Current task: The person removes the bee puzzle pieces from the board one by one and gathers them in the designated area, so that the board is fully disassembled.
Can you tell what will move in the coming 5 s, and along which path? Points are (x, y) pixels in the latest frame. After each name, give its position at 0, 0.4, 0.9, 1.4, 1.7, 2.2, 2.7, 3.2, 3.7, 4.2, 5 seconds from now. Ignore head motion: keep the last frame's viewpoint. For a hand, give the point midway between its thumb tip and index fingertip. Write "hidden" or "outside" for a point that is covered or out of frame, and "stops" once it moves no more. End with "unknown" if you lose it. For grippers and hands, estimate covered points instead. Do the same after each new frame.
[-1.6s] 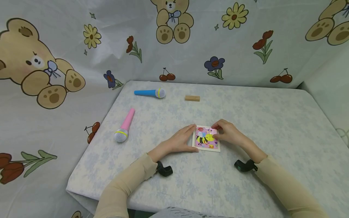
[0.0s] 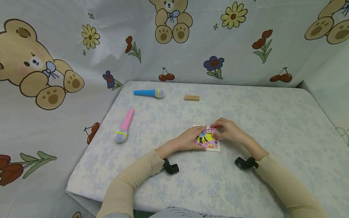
pink corner puzzle piece with antenna: (214, 130) (214, 131) (214, 130) (214, 129) (224, 120) (259, 126) (262, 131) stops
right hand: (214, 132) (214, 133) (214, 133) (216, 129) (226, 121) (262, 125) (265, 130) (257, 121) (219, 135) (217, 138) (217, 139)

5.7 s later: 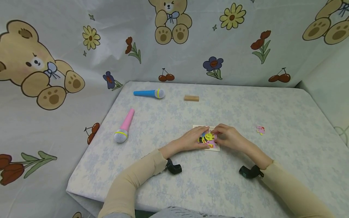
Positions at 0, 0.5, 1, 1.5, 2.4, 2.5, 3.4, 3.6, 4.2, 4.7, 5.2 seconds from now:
yellow bee-face puzzle piece: (211, 136) (217, 129) (232, 126) (261, 132) (261, 138) stops
right hand: (216, 138) (222, 130) (236, 128) (266, 132) (270, 132) (269, 122) (217, 140) (217, 141) stops

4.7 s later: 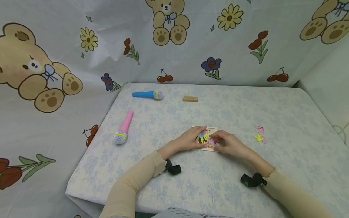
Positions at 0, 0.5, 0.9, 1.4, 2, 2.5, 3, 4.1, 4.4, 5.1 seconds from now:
pink corner puzzle piece with honey pot: (212, 144) (212, 145) (212, 145) (220, 135) (257, 141) (265, 151) stops
right hand: (214, 144) (214, 144) (215, 143) (224, 133) (260, 139) (268, 149) (266, 150) (209, 132) stops

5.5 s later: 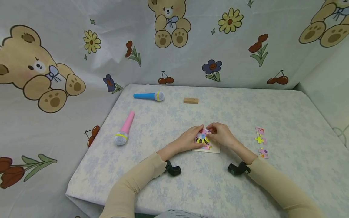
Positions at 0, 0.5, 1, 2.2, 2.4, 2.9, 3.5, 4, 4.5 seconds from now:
pink puzzle piece with wing tip: (206, 131) (211, 126) (241, 117) (245, 126) stops
right hand: (209, 133) (216, 126) (246, 118) (249, 126) (247, 123) (213, 133) (208, 137) (207, 136) (206, 139)

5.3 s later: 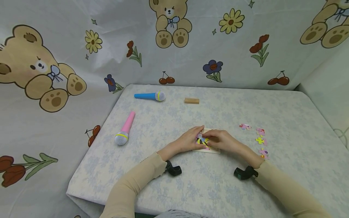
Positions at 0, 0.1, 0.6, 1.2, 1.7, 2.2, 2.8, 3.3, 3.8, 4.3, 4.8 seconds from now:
striped bee-body puzzle piece: (204, 140) (205, 140) (206, 140) (241, 132) (249, 140) (247, 137) stops
right hand: (208, 140) (208, 140) (211, 139) (245, 131) (253, 139) (251, 136) (250, 136) (235, 131) (214, 143) (212, 147) (211, 146)

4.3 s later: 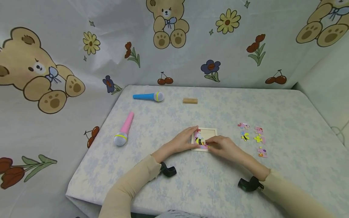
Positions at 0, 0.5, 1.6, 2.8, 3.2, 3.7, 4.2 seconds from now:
pink puzzle piece with bee legs: (204, 146) (204, 146) (236, 140) (248, 150) stops
right hand: (210, 146) (209, 146) (241, 141) (218, 129) (203, 130) (200, 134) (200, 133)

